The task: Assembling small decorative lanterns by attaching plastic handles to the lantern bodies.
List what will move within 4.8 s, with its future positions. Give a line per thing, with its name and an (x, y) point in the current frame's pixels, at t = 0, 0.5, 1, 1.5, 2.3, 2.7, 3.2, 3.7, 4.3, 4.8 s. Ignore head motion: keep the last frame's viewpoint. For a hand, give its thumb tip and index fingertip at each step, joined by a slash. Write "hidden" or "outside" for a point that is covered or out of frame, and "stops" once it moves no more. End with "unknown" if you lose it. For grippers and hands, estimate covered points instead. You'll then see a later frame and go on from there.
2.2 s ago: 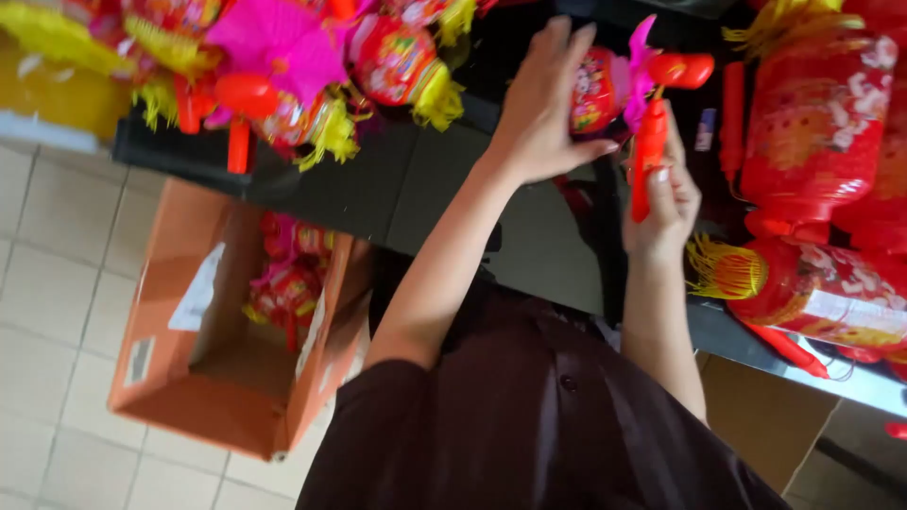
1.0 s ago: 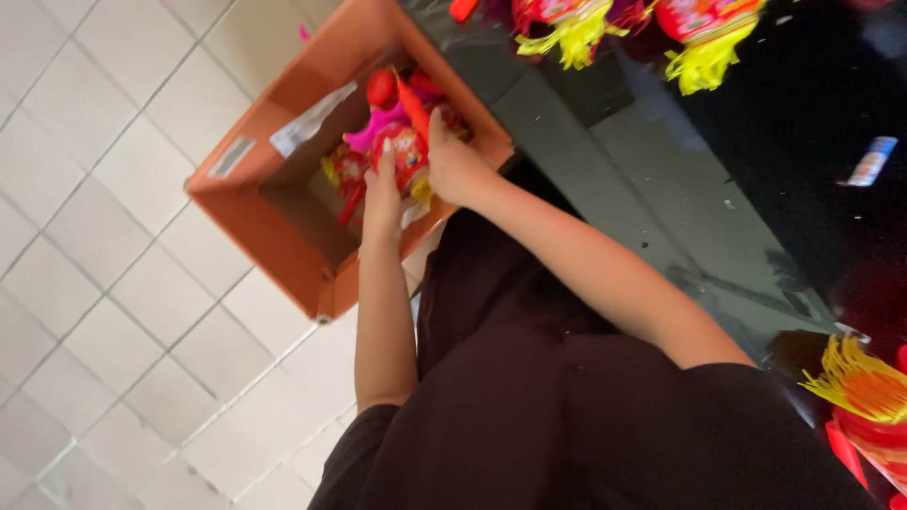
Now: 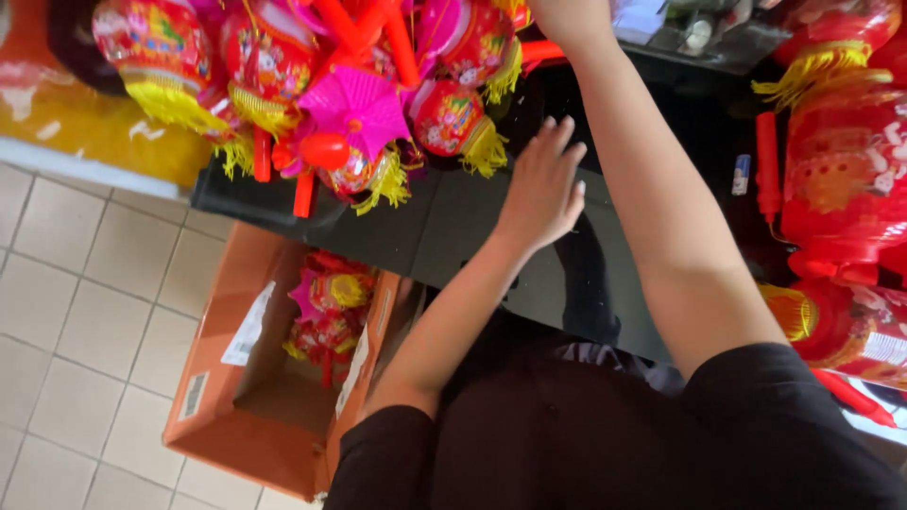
small red lantern with pink roof and yellow tassel: hidden hidden outside (851, 73) (727, 206) (695, 194) (687, 179) (667, 209) (705, 204) (697, 182)
red plastic lantern handle: hidden hidden hidden (716, 68) (637, 193) (636, 179) (617, 164) (604, 154) (648, 135) (603, 160)
left hand: (576, 181)/(577, 146) (568, 162)/(564, 146) (570, 153)/(557, 122) (597, 172)/(537, 123) (713, 201)/(668, 191) (700, 187)/(660, 185) (674, 161)/(641, 163) (648, 156)/(616, 149) (706, 131)/(672, 125) (650, 145)/(615, 146)

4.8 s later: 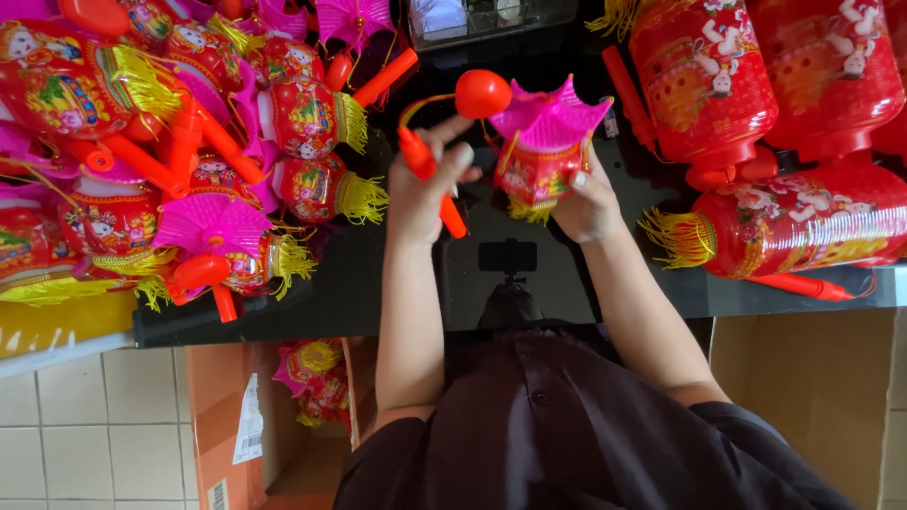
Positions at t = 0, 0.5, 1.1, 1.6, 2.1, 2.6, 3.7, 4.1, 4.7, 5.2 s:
small red lantern with pink roof and yellow tassel: (541, 156) (521, 150) (496, 139) (508, 139) (494, 134) (489, 157) (479, 126) (495, 132) (480, 132) (541, 180)
red plastic lantern handle: (432, 181) (471, 193) (458, 201) (466, 204) (457, 205) (453, 218) (448, 191) (461, 197) (450, 199) (469, 212)
left hand: (466, 151)/(439, 163) (521, 193)/(490, 129) (496, 179)/(481, 141) (508, 182)/(479, 129) (488, 173)/(468, 129) (459, 202)/(470, 175) (474, 169)/(441, 120) (499, 177)/(447, 111) (471, 179)/(450, 133) (508, 231)/(492, 132)
right hand: (570, 175)/(559, 116) (547, 166)/(565, 102) (553, 197)/(560, 198) (530, 209)/(509, 195) (528, 227)/(510, 240) (570, 206)/(525, 212) (547, 219)/(516, 207) (520, 221)/(497, 191) (530, 232)/(522, 243) (511, 244)/(509, 199)

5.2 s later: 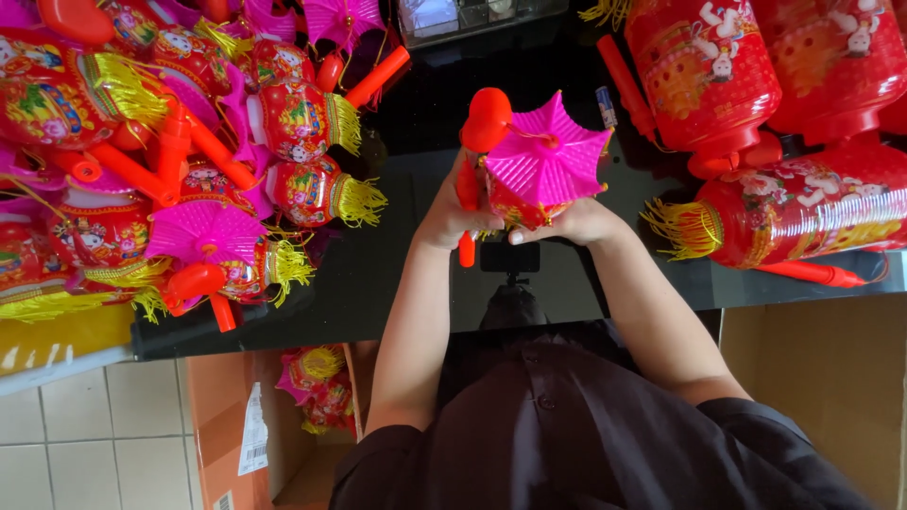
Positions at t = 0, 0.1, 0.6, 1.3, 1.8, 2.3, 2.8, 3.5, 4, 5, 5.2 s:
small red lantern with pink roof and yellow tassel: (540, 173) (534, 166) (526, 167) (510, 162) (481, 149) (496, 145) (495, 135) (466, 131) (504, 146) (501, 150) (529, 157)
red plastic lantern handle: (468, 208) (467, 209) (468, 205) (458, 204) (444, 206) (452, 202) (451, 200) (441, 210) (454, 203) (452, 203) (465, 205)
left hand: (508, 227)/(488, 126) (508, 221)/(487, 120) (511, 221)/(486, 126) (497, 214)/(469, 122) (466, 196)/(451, 138) (489, 189)/(461, 119) (492, 173)/(454, 110) (436, 169)/(449, 146) (483, 193)/(464, 125) (480, 194)/(467, 128) (511, 206)/(483, 117)
right hand: (512, 240)/(508, 194) (510, 239)/(505, 191) (509, 245)/(498, 184) (509, 218)/(515, 241) (525, 252)/(522, 258) (529, 248)/(505, 219) (514, 193)/(500, 207) (533, 214)/(521, 231) (534, 228)/(499, 213) (546, 196)/(545, 152) (508, 239)/(505, 154)

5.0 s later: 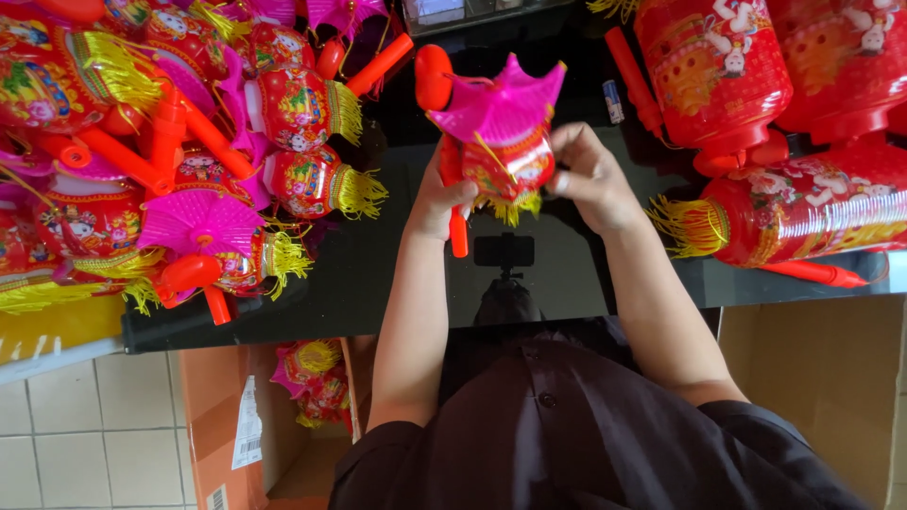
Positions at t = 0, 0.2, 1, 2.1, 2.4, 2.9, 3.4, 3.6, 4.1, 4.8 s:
small red lantern with pink roof and yellow tassel: (506, 144) (535, 152) (532, 150) (516, 137) (501, 138) (525, 160) (504, 168) (476, 175) (458, 204) (514, 250)
red plastic lantern handle: (455, 198) (468, 200) (471, 198) (475, 193) (461, 197) (465, 205) (417, 231) (439, 253) (560, 215) (577, 117)
left hand: (484, 189)/(471, 121) (516, 202)/(488, 110) (524, 208)/(493, 112) (530, 193)/(463, 103) (492, 177)/(461, 124) (510, 213)/(493, 147) (405, 172)/(423, 176) (392, 198)/(432, 203) (532, 312)/(538, 209) (447, 273)/(469, 169)
right hand: (551, 193)/(550, 147) (511, 235)/(509, 149) (510, 216)/(516, 169) (515, 170)/(518, 157) (491, 193)/(510, 180) (535, 233)/(576, 118) (495, 212)/(547, 110) (480, 225)/(513, 129) (554, 253)/(561, 196) (574, 150)/(570, 121)

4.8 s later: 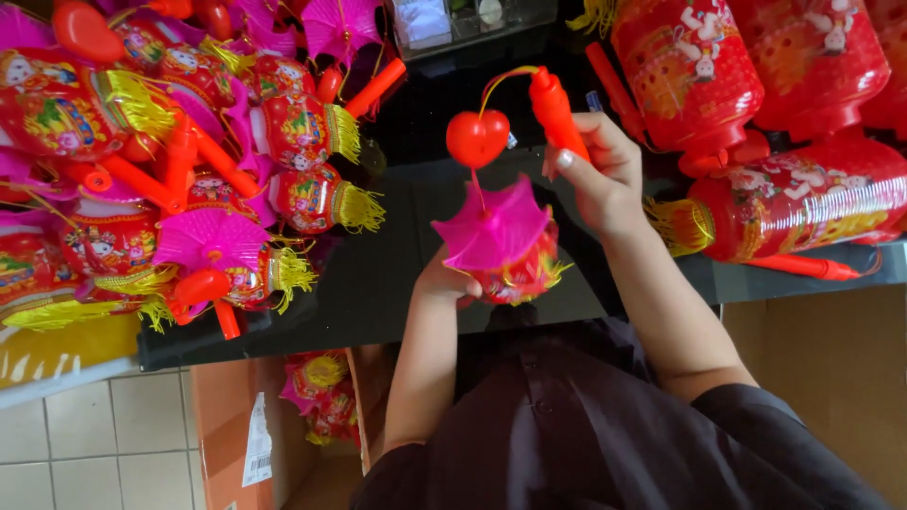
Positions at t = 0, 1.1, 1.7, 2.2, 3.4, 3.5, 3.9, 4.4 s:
small red lantern with pink roof and yellow tassel: (507, 252) (447, 187) stops
red plastic lantern handle: (560, 125) (537, 157) stops
left hand: (444, 276)/(462, 178) (402, 195)/(441, 172) (411, 192)/(448, 172) stops
right hand: (559, 155)/(554, 129) (547, 150)/(523, 175) stops

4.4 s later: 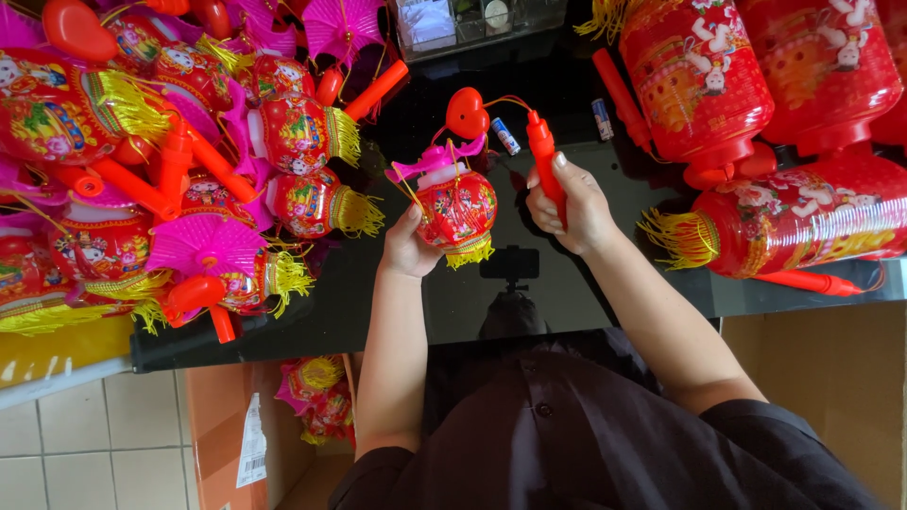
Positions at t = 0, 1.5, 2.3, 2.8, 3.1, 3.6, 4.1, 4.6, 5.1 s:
small red lantern with pink roof and yellow tassel: (455, 204) (452, 200) (394, 187) stops
red plastic lantern handle: (547, 167) (539, 168) (530, 170) (517, 167) (507, 170) (540, 162) (522, 165) (521, 170) (521, 174)
left hand: (415, 198)/(449, 175) (435, 195)/(439, 164) (542, 263)/(531, 249) (511, 154)/(515, 129) (493, 158)/(498, 130) (487, 156)/(514, 130) (465, 136)/(496, 135) stops
right hand: (557, 158)/(532, 185) (549, 161)/(525, 187) (546, 178)/(520, 165) (542, 181)/(525, 165) (545, 172)/(544, 192) (577, 153)/(570, 172) (542, 183)/(552, 165) (539, 182)/(561, 190) (527, 192)/(540, 169)

